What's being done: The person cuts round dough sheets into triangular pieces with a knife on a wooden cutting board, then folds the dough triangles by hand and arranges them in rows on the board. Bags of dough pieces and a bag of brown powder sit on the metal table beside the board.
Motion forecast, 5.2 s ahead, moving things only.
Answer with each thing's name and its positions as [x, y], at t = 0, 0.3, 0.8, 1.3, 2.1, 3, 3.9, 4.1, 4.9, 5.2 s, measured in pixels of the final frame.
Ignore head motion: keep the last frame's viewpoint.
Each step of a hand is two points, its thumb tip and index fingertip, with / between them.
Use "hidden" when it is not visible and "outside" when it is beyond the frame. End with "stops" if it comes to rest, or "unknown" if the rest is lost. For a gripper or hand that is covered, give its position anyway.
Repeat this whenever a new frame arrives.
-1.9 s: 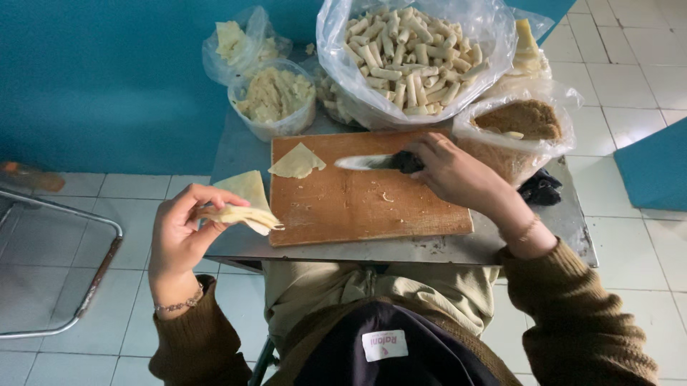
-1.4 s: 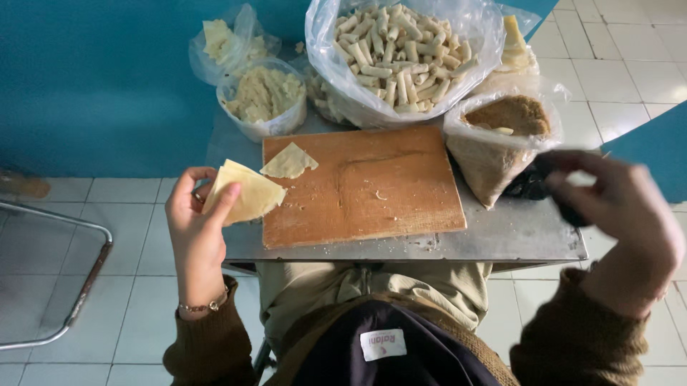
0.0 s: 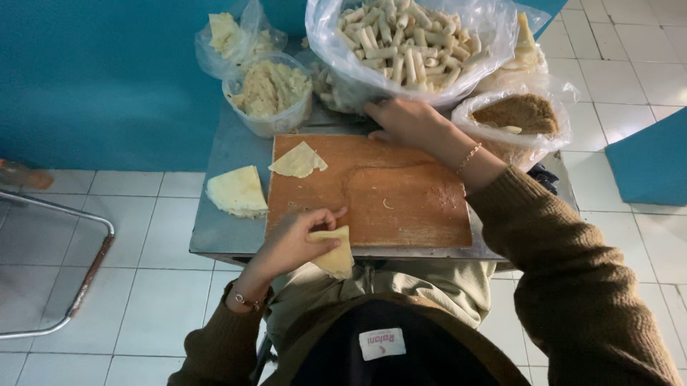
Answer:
stack of dough triangles: [334, 251] [335, 251] [334, 227] [335, 176] [361, 187] [363, 202] [273, 182] [275, 182] [328, 186] [346, 184]
thin dough triangle: hidden hidden hidden hidden hidden [374, 181] [357, 174] [354, 175] [359, 156] [359, 156]
left hand: [339, 242]/[325, 236] [340, 242]/[327, 235] [330, 220]/[325, 211] [311, 177]/[312, 160] [347, 213]/[347, 173] [356, 203]/[348, 165] [262, 185]/[227, 144] [266, 184]/[232, 141] [301, 184]/[287, 150] [320, 197]/[298, 149]
right hand: [373, 142]/[373, 114] [376, 138]/[365, 113] [384, 236]/[372, 195] [390, 246]/[383, 211] [393, 226]/[391, 204] [389, 175]/[381, 178] [369, 163]/[380, 157] [363, 166]/[371, 156] [361, 161]/[358, 145] [348, 209]/[347, 186]

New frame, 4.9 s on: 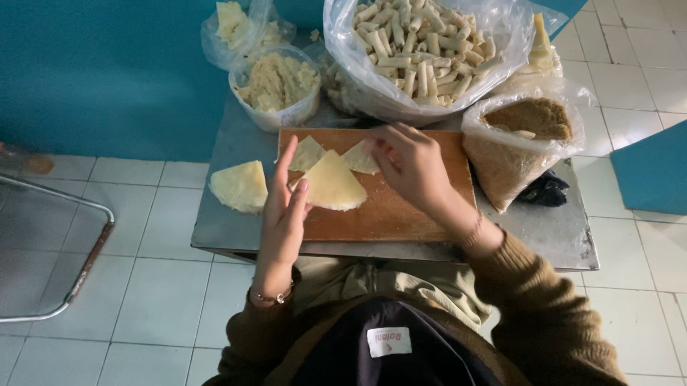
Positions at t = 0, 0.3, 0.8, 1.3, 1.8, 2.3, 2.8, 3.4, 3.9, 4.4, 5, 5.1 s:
stack of dough triangles: [332, 183] [351, 182] [356, 182] [358, 182] [359, 185] [348, 193] [332, 199] [334, 198] [335, 197] [355, 196] [360, 200] [360, 201]
thin dough triangle: hidden hidden hidden hidden hidden [372, 193] [488, 170] [423, 158] [426, 160] stops
left hand: [305, 180]/[292, 145] [324, 195]/[304, 145] [346, 216]/[317, 166] [352, 223]/[326, 179] [352, 213]/[310, 165] [330, 196]/[297, 153] [309, 196]/[284, 149] [311, 193]/[287, 149] [314, 192]/[287, 149] [331, 197]/[309, 150] [364, 214]/[322, 152] [364, 213]/[323, 152]
right hand: [366, 159]/[364, 142] [352, 207]/[352, 184] [355, 207]/[362, 188] [364, 202]/[367, 190] [365, 205]/[365, 197] [391, 187]/[387, 187] [486, 149]/[484, 147] [451, 159]/[444, 144] [454, 159]/[450, 154] [398, 207]/[397, 192] [379, 221]/[372, 209] [378, 225]/[371, 212]

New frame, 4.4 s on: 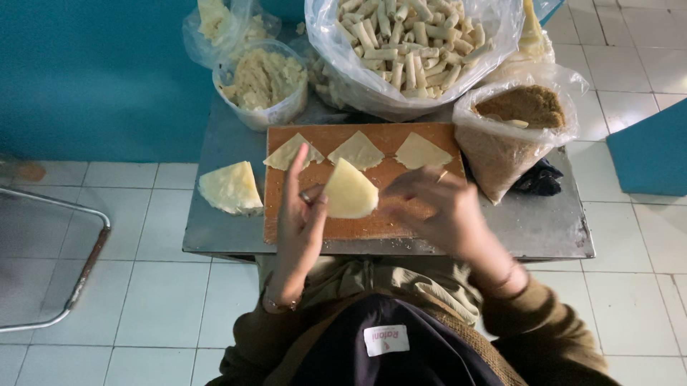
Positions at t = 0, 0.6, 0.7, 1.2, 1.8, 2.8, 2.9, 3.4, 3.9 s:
stack of dough triangles: [349, 192] [353, 197] [354, 198] [360, 202] [362, 213] [371, 214] [382, 219] [308, 192] [291, 181]
thin dough triangle: hidden hidden hidden hidden hidden [386, 199] [393, 180] [374, 123] [361, 204]
left hand: [325, 195]/[300, 147] [358, 210]/[313, 149] [358, 209]/[314, 149] [352, 210]/[317, 153] [336, 210]/[326, 156] [381, 241]/[351, 157] [381, 247]/[362, 160] [318, 224]/[272, 144] [307, 207]/[241, 137]
right hand: [392, 201]/[391, 186] [373, 217]/[366, 205] [373, 220]/[366, 208] [379, 220]/[372, 204] [392, 244]/[389, 228] [392, 158]/[392, 158] [396, 140]/[396, 145] [386, 152]/[382, 143] [396, 224]/[383, 214]

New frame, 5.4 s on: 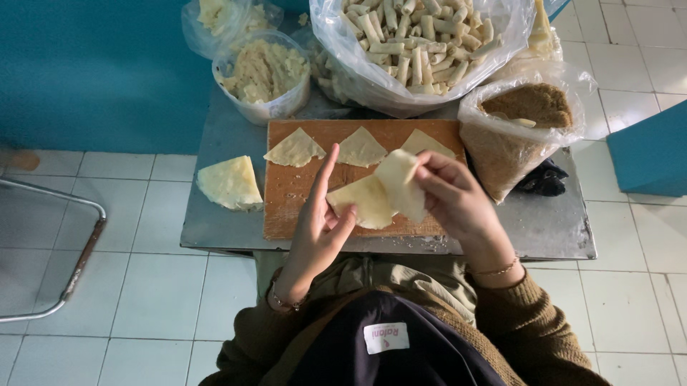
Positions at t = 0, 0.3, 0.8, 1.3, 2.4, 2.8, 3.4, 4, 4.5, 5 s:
stack of dough triangles: [360, 202] [345, 195] [344, 193] stops
thin dough triangle: [401, 182] [479, 152] [434, 199] [431, 201] [426, 205] [440, 202] [442, 202] [438, 202] [432, 201] [434, 206]
left hand: [355, 208]/[331, 147] [335, 197]/[308, 144] [331, 195]/[305, 143] stops
right hand: [423, 170]/[415, 171] [480, 164]/[474, 159] [440, 219]/[437, 217] [444, 209]/[441, 199] [409, 215]/[422, 200] [444, 196]/[445, 193] [449, 199]/[444, 183] [434, 209]/[440, 187] [432, 206]/[434, 191] [440, 199]/[443, 186]

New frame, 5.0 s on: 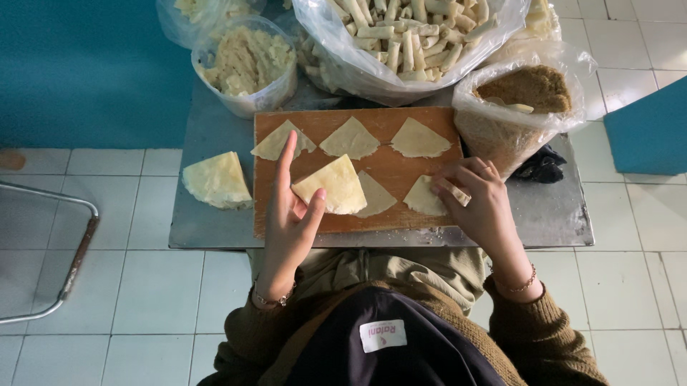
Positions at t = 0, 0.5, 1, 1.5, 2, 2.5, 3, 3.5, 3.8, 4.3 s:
stack of dough triangles: [333, 187] [332, 188] [319, 193] stops
thin dough triangle: [430, 195] [431, 193] [411, 191] [367, 215] [370, 212] [381, 215] [398, 195] [419, 211] [426, 199] [437, 191]
thin dough triangle: hidden hidden hidden hidden hidden hidden [359, 209] [311, 192] [303, 196] [287, 190]
left hand: [321, 189]/[291, 136] [322, 189]/[294, 137] [387, 224]/[387, 211] [384, 240]/[375, 227] [390, 239]/[377, 223] [372, 226]/[368, 229] [329, 215]/[333, 215] [309, 195]/[307, 205] [288, 184]/[290, 187] [284, 190]/[293, 172]
right hand: [436, 188]/[439, 175] [436, 189]/[439, 169] [421, 201]/[436, 192] [393, 243]/[394, 222] [394, 235]/[391, 225] [409, 199]/[401, 198] [434, 176]/[413, 173] [436, 207]/[426, 190] [433, 190]/[437, 167] [431, 186]/[443, 162]

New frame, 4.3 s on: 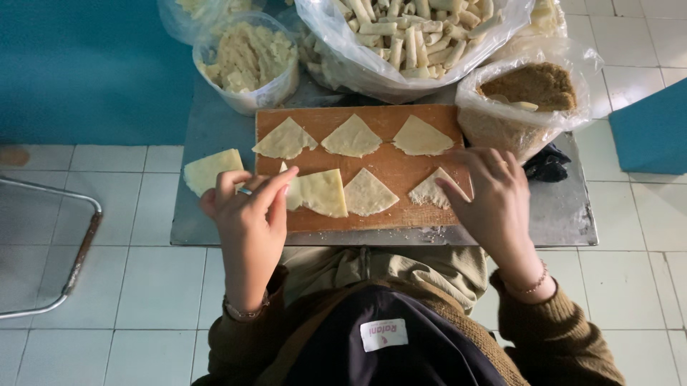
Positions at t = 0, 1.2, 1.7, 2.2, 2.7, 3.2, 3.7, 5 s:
stack of dough triangles: [323, 192] [403, 168] [377, 177] [319, 200] [231, 176] stops
thin dough triangle: [288, 188] [311, 195] [307, 197] [292, 202] stops
left hand: [285, 187]/[295, 170] [305, 186]/[306, 155] [294, 190]/[296, 159] [317, 206]/[307, 169] [226, 174]/[213, 149] [236, 179]/[213, 140] [248, 107]/[204, 65] [299, 212]/[296, 194]
right hand: [433, 185]/[445, 160] [415, 164]/[428, 153] [392, 174]/[403, 160] [333, 186]/[330, 168] [315, 119]/[302, 103] [241, 59]/[254, 43] [255, 70]/[256, 69] [341, 163]/[325, 154]

